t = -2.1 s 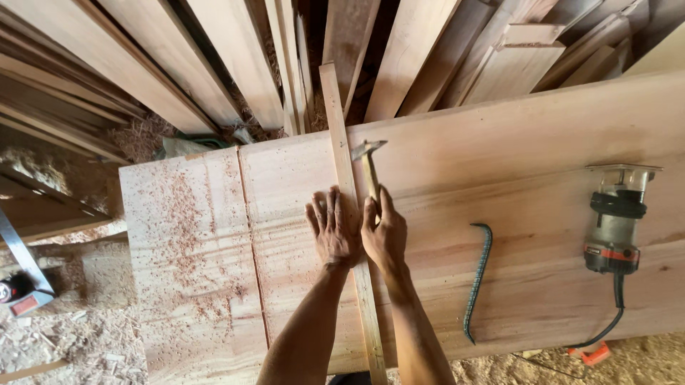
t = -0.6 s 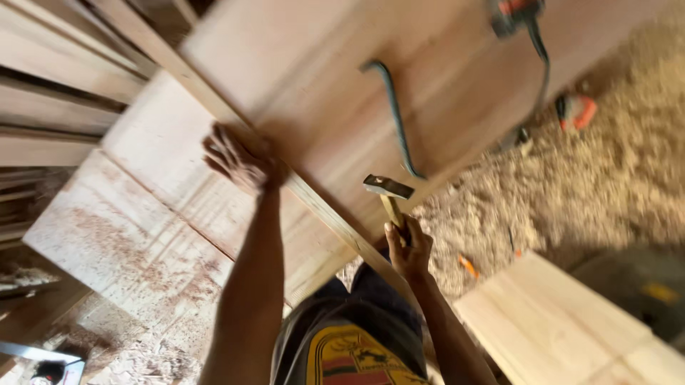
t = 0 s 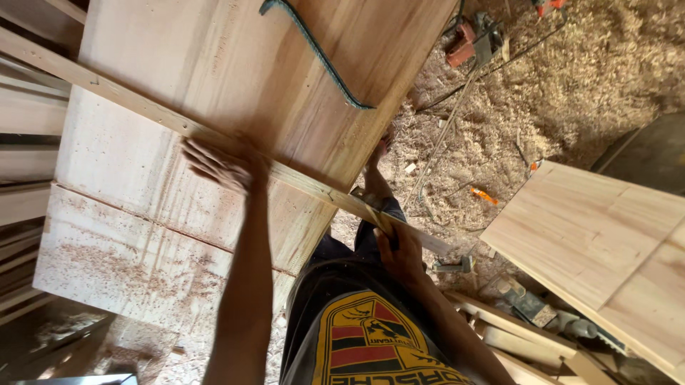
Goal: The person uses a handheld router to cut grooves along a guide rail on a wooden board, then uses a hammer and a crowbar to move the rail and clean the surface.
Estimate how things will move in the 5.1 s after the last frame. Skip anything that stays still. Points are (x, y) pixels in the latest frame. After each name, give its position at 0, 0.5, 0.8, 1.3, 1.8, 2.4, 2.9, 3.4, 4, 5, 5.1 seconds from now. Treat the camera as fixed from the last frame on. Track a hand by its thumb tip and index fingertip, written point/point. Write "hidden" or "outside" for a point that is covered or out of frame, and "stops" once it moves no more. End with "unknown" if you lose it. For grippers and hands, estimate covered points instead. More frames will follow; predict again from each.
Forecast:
hammer with wooden handle: (383, 225) (354, 232) (356, 254) (346, 215) (339, 221) (353, 193) (282, 199) (217, 222) stops
blue-green steel crowbar: (317, 51) (317, 51) (317, 51) (317, 51) (317, 51) (317, 51) (317, 51) (317, 51) (219, 98) outside outside
left hand: (235, 132)/(193, 136) (266, 141)/(220, 142) (269, 141)/(219, 144) (271, 142)/(215, 147) (272, 142)/(211, 148) (231, 156)/(160, 169) (195, 159)/(150, 147) (212, 144)/(166, 142) (226, 146)/(169, 147) (218, 141)/(160, 147) (218, 141)/(160, 148)
right hand: (378, 232)/(386, 224) (357, 245)/(364, 242) (357, 257)/(359, 252) (359, 245)/(357, 228) (349, 239)/(354, 232) (352, 219)/(358, 221) (301, 217)/(293, 207) (276, 45)/(277, 52) (202, 98)/(222, 102) outside outside

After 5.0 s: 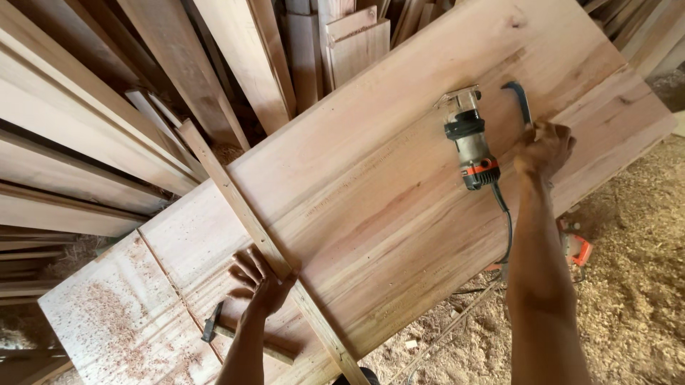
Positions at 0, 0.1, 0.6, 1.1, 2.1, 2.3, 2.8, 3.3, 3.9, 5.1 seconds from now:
blue-green steel crowbar: (531, 130) (578, 182) stops
black and silver corded handheld router: (470, 142) (470, 142) (452, 144) (378, 354) outside outside outside outside outside outside
left hand: (300, 272)/(251, 250) (300, 273)/(250, 250) (296, 272)/(245, 249) (287, 271)/(236, 253) outside outside outside outside outside outside/(365, 371)
right hand: (531, 130)/(533, 127) (515, 125)/(516, 132) (436, 162)/(468, 130) (371, 384)/(398, 345) outside outside outside outside outside outside

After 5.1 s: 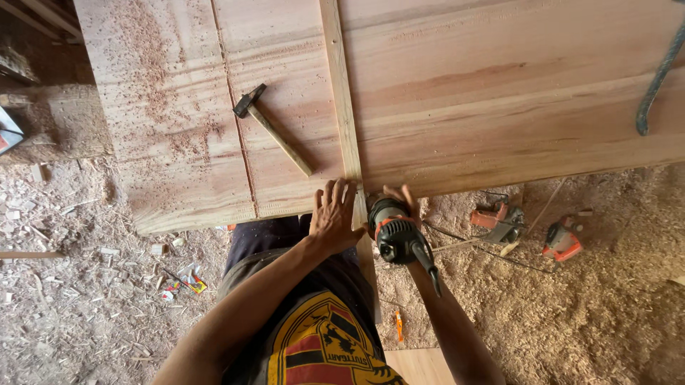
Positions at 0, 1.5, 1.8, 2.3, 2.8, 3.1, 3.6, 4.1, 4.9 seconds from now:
black and silver corded handheld router: (392, 228) (386, 209) (386, 205) (388, 196) (388, 188) (387, 175) (383, 163) (385, 153) (381, 125)
left hand: (366, 231)/(352, 181) (371, 221)/(347, 170) (368, 217)/(347, 167) (375, 215)/(352, 171) (367, 194)/(359, 173) (371, 195)/(351, 147) (373, 182)/(354, 137) (370, 168)/(350, 133) (363, 147)/(345, 129)
right hand: (367, 219)/(388, 191) (368, 202)/(383, 178) (369, 198)/(384, 174) (373, 190)/(387, 167) (376, 182)/(389, 160) (373, 173)/(384, 151) (368, 160)/(377, 139) (368, 146)/(362, 155) (356, 137)/(368, 106)

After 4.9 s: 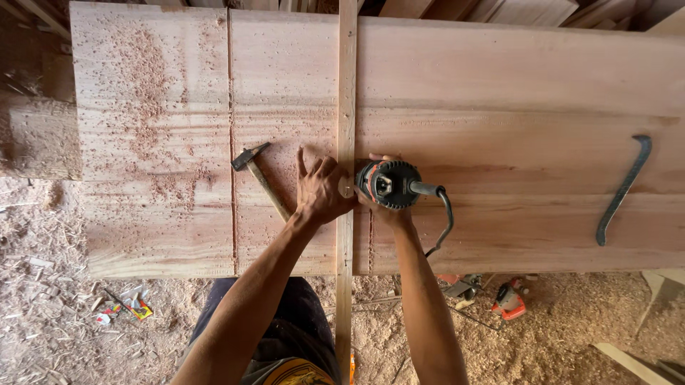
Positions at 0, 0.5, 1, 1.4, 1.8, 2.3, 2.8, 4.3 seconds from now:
black and silver corded handheld router: (384, 183) (387, 164) (388, 151) (386, 139) (388, 128) (390, 115) (392, 104) (388, 49)
left hand: (361, 198)/(346, 177) (358, 185)/(347, 148) (360, 170)/(348, 143) (363, 162)/(348, 141) (360, 151)/(348, 140) (359, 140)/(348, 136) (359, 129)/(347, 129) (358, 95)/(341, 12)
right hand: (357, 189)/(375, 163) (359, 174)/(382, 141) (358, 162)/(379, 131) (358, 148)/(374, 119) (361, 138)/(379, 107) (360, 128)/(377, 96) (361, 122)/(378, 86) (358, 70)/(376, 38)

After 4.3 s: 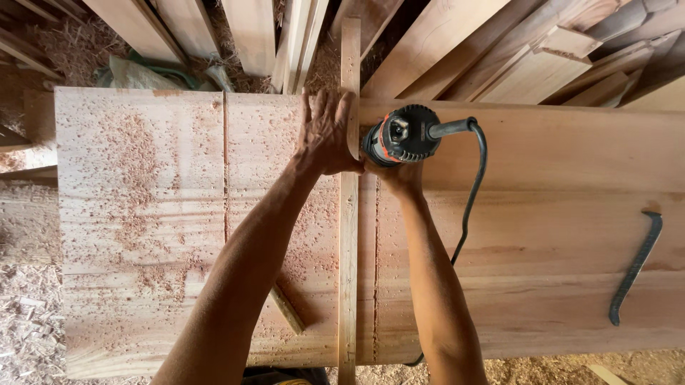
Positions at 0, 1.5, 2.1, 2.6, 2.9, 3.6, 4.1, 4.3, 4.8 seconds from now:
black and silver corded handheld router: (397, 137) (399, 78) (394, 57) (450, 202) (460, 344) outside outside (514, 372) (577, 227)
left hand: (362, 175)/(346, 91) (359, 122)/(345, 101) (358, 117)/(338, 99) (344, 194)/(348, 195) outside outside outside (494, 363)/(488, 353) (582, 239)/(542, 218)
right hand: (363, 156)/(384, 125) (363, 107)/(383, 80) (360, 94)/(376, 73) (402, 198)/(434, 173) (419, 325)/(462, 311) outside outside outside outside

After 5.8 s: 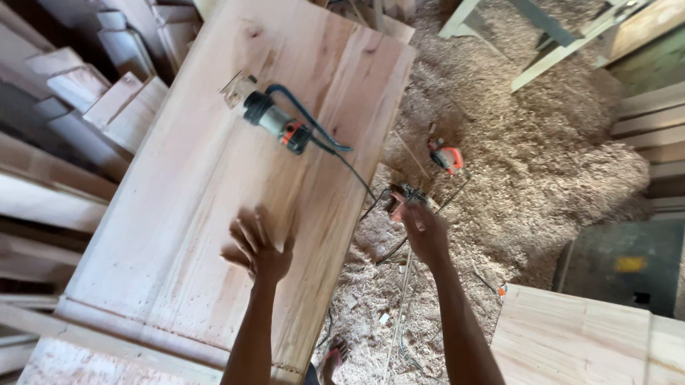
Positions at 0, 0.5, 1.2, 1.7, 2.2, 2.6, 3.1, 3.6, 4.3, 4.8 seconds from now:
blue-green steel crowbar: (307, 117) (272, 120) (435, 350) outside outside outside outside outside outside outside
left hand: (293, 229)/(257, 207) (289, 246)/(253, 222) (299, 237)/(267, 205) (236, 332)/(231, 322) (247, 375)/(236, 366) (236, 343)/(227, 342) (241, 328)/(187, 317) (239, 329)/(184, 319) (230, 325)/(168, 326) (230, 330)/(163, 340)
right hand: (405, 215)/(407, 208) (324, 143)/(329, 141) (443, 340)/(435, 362) (418, 377)/(424, 384) outside outside outside outside outside (133, 327)/(141, 323)

